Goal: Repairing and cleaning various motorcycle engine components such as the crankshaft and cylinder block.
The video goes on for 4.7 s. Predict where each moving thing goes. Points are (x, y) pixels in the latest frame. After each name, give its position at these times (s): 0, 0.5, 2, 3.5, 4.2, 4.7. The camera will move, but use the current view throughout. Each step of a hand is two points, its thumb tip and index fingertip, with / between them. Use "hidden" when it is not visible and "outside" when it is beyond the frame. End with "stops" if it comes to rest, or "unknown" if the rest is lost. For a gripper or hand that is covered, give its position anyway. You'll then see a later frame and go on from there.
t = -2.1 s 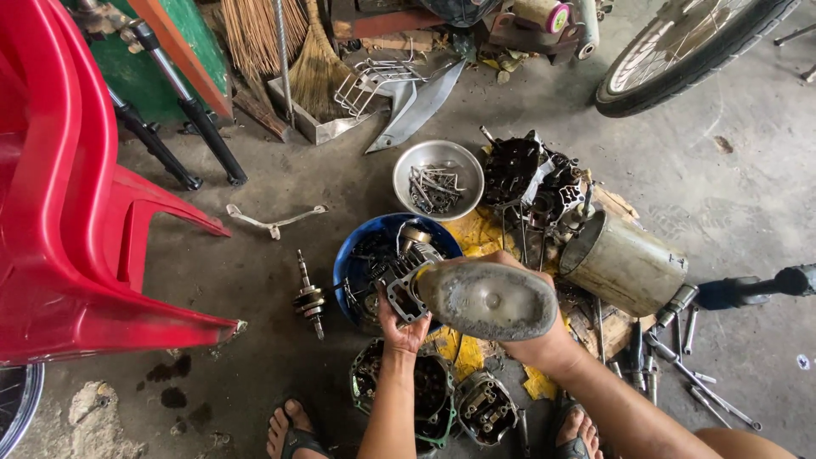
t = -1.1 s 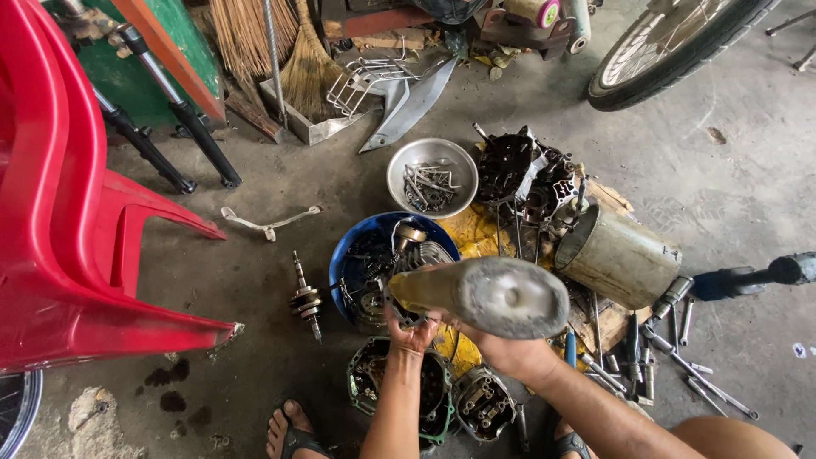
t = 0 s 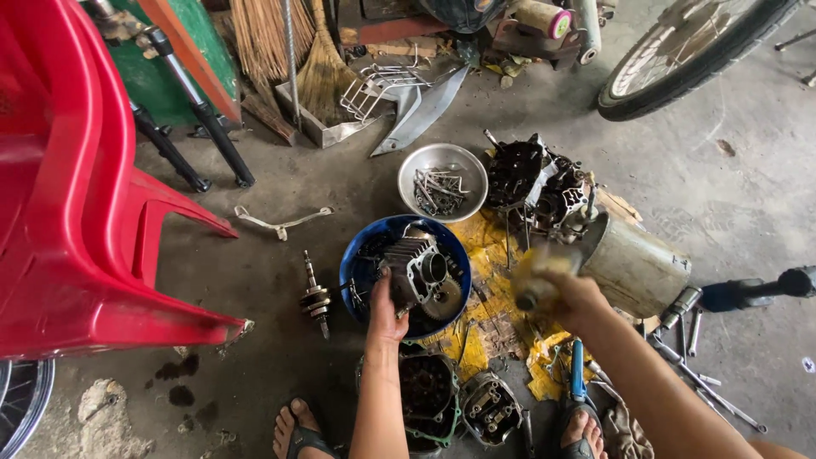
plastic bottle of yellow liquid: (541, 278) (523, 335) (513, 326) (526, 332) stops
finned metal cylinder block: (416, 270) (406, 266) (281, 333) stops
left hand: (382, 270)/(399, 261) (382, 266)/(392, 262) (255, 337)/(268, 341) (327, 266)/(325, 261) (331, 266)/(329, 262) (323, 269)/(320, 266)
right hand: (542, 268)/(550, 278) (530, 330)/(548, 317) (516, 305)/(535, 293) (500, 402)/(503, 396) (506, 376)/(497, 383) outside/(479, 385)

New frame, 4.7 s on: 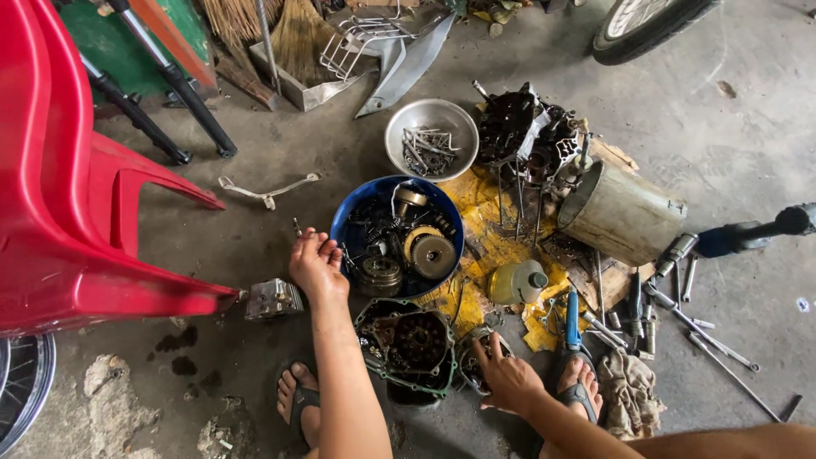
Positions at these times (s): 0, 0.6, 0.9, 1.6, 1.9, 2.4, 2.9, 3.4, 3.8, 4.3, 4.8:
metal cylinder head: (485, 360) (484, 362) (493, 381) (472, 281) (416, 252) (404, 249) (395, 244) (370, 257) (381, 246) (412, 236) (376, 253)
left hand: (314, 234)/(311, 231) (347, 237)/(347, 233) (343, 237)/(343, 234) (408, 254)/(441, 255) (397, 256)/(399, 234) (396, 249)/(378, 226) (367, 243)/(371, 232) (363, 253)/(393, 238) (374, 249)/(400, 237) (353, 229)/(387, 217) (330, 258)/(354, 233)
right hand: (484, 415)/(477, 341) (490, 384)/(471, 347) (504, 424)/(491, 353) (509, 303)/(497, 275) (470, 252)/(459, 246) (449, 248)/(438, 265) (452, 238)/(435, 252) (443, 222)/(428, 224) (411, 242)/(414, 216) (428, 238)/(441, 224) (458, 224)/(478, 227)

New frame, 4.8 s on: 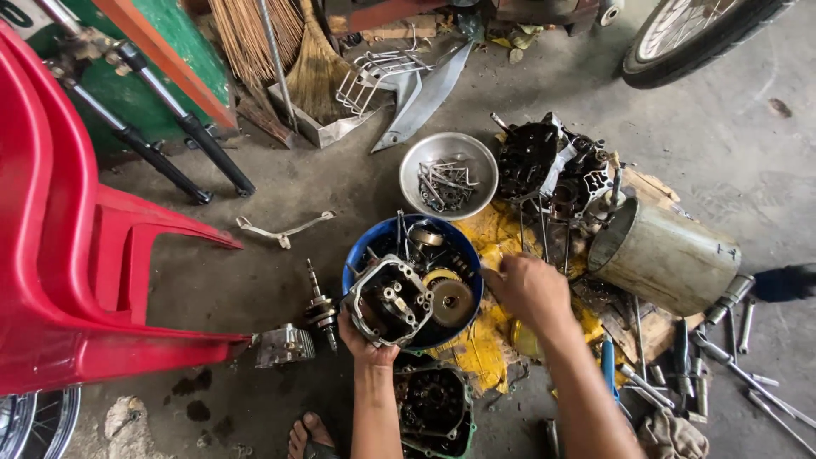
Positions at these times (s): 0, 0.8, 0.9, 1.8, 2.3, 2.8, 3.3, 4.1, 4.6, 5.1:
plastic bottle of yellow liquid: (529, 339) (561, 341) (575, 308) (601, 298) (561, 310) (517, 355) (458, 354) (547, 325) (520, 359) (496, 369)
metal cylinder head: (389, 301) (394, 341) (396, 328) (429, 314) (414, 319) (410, 311) (416, 276) (422, 311) (417, 308) (411, 301)
left hand: (341, 306)/(368, 277) (335, 357)/(376, 286) (343, 352)/(379, 282) (373, 321)/(413, 269) (373, 317)/(413, 275) (370, 320)/(425, 274) (372, 307)/(408, 262) (383, 306)/(418, 275) (381, 312)/(417, 268) (384, 301)/(422, 272)
right hand: (476, 274)/(498, 275) (564, 333)/(565, 347) (578, 301)/(578, 313) (518, 315)/(568, 284) (484, 344)/(510, 308) (457, 381)/(466, 331) (455, 387)/(474, 325) (479, 353)/(480, 312) (510, 358)/(489, 304) (467, 356)/(474, 295)

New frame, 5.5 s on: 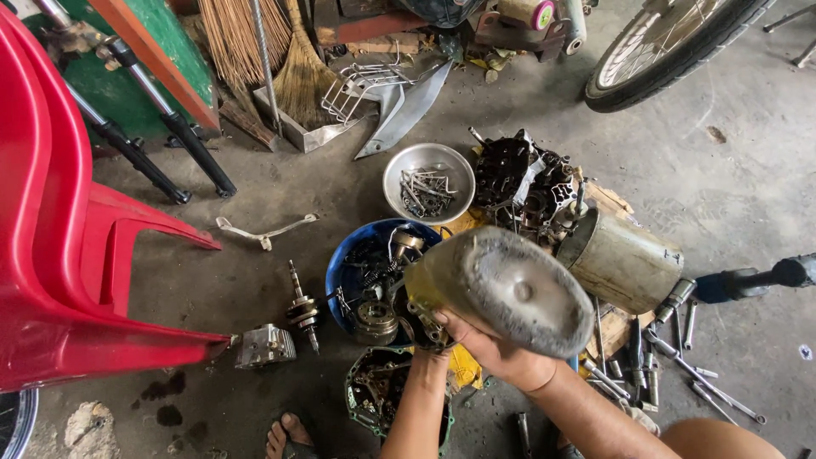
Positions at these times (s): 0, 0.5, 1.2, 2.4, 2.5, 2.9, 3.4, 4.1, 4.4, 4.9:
plastic bottle of yellow liquid: (500, 291) (450, 330) (476, 322) (461, 294) (443, 284) (438, 322) (473, 332) (499, 310) (523, 298) (546, 279)
metal cylinder head: (421, 316) (411, 269) (407, 277) hidden hidden (436, 255) (426, 256) (411, 282) (411, 287) (414, 280)
left hand: (381, 284)/(419, 259) (382, 286)/(419, 267) (390, 283)/(436, 264) (462, 300)/(440, 260) (463, 296)/(437, 256) (464, 284)/(413, 238) (451, 277)/(390, 237) (384, 280)/(412, 266) (375, 281)/(405, 260) (389, 292)/(408, 268)
right hand: (446, 330)/(446, 294) (436, 367)/(443, 309) (437, 335)/(438, 281) (449, 340)/(483, 267) (439, 324)/(464, 268) (428, 330)/(456, 290) (447, 333)/(442, 279) (477, 362)/(465, 297) (476, 334)/(476, 284) (480, 302)/(501, 265)

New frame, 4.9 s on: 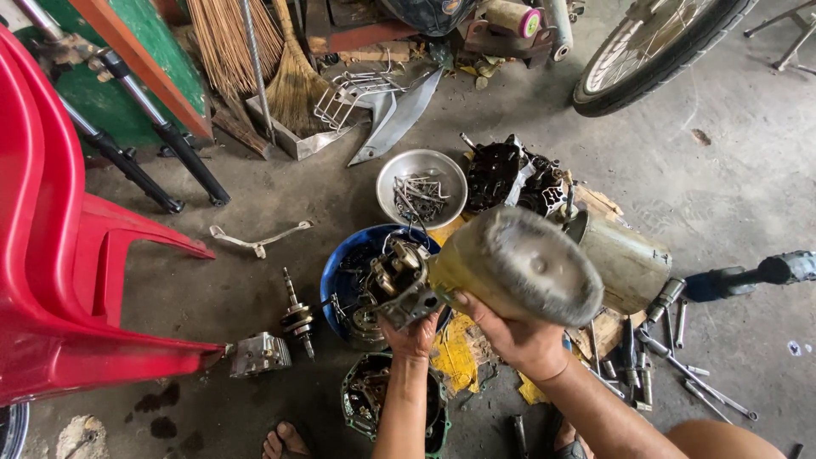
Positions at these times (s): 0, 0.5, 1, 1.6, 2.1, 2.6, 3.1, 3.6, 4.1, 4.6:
plastic bottle of yellow liquid: (516, 268) (551, 215) (526, 350) (531, 404) stops
metal cylinder head: (405, 283) (409, 277) (393, 267) (382, 267) (383, 273) (374, 275) (383, 270) (404, 268) stops
left hand: (382, 296)/(399, 272) (370, 291)/(412, 262) (349, 275)/(383, 257) (342, 289)/(390, 267) (343, 295)/(389, 268) (336, 296)/(380, 266) (345, 290)/(387, 259) (373, 290)/(417, 256) (369, 286)/(408, 257) (365, 287)/(418, 263)
right hand: (470, 302)/(489, 264) (513, 238)/(532, 227) (513, 346)/(521, 354) (523, 387)/(535, 382) (539, 357)/(550, 365) (509, 300)/(492, 302) (467, 289)/(473, 286) (446, 316)/(441, 300) (435, 304)/(432, 299) (444, 293)/(437, 287)

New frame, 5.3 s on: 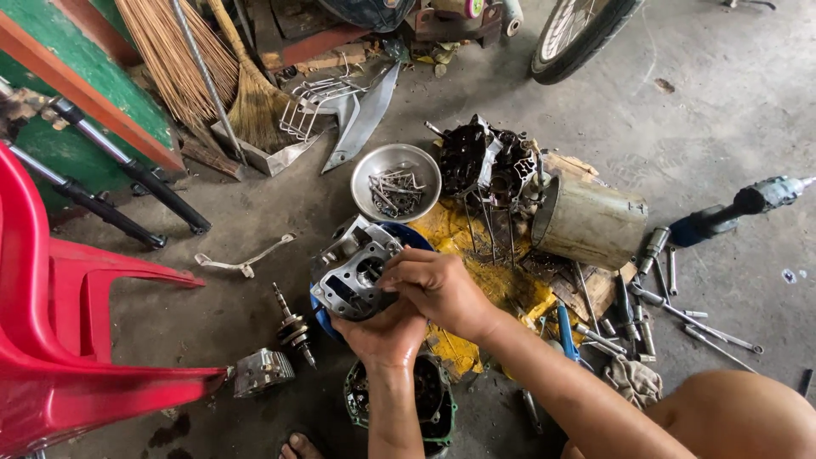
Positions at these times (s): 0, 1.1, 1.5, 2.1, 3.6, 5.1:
metal cylinder head: (358, 270) (359, 273) (217, 361) (284, 434) hidden (275, 447)
crankshaft with round steel weights: hidden hidden (371, 257) (371, 257) (372, 251) (377, 335)
blue-handled screwdriver: (565, 328) (565, 328) (565, 328) (565, 328) (565, 328) (574, 259)
left hand: (326, 298)/(374, 264) (348, 279)/(381, 261) (248, 332)/(210, 338) (319, 401)/(263, 409) (360, 248)/(368, 256) (383, 325)/(387, 303)
right hand: (395, 293)/(386, 287) (423, 283)/(424, 239) (426, 265)/(421, 239) (422, 255)/(423, 236) (635, 214)/(630, 196) (582, 292)/(592, 295)

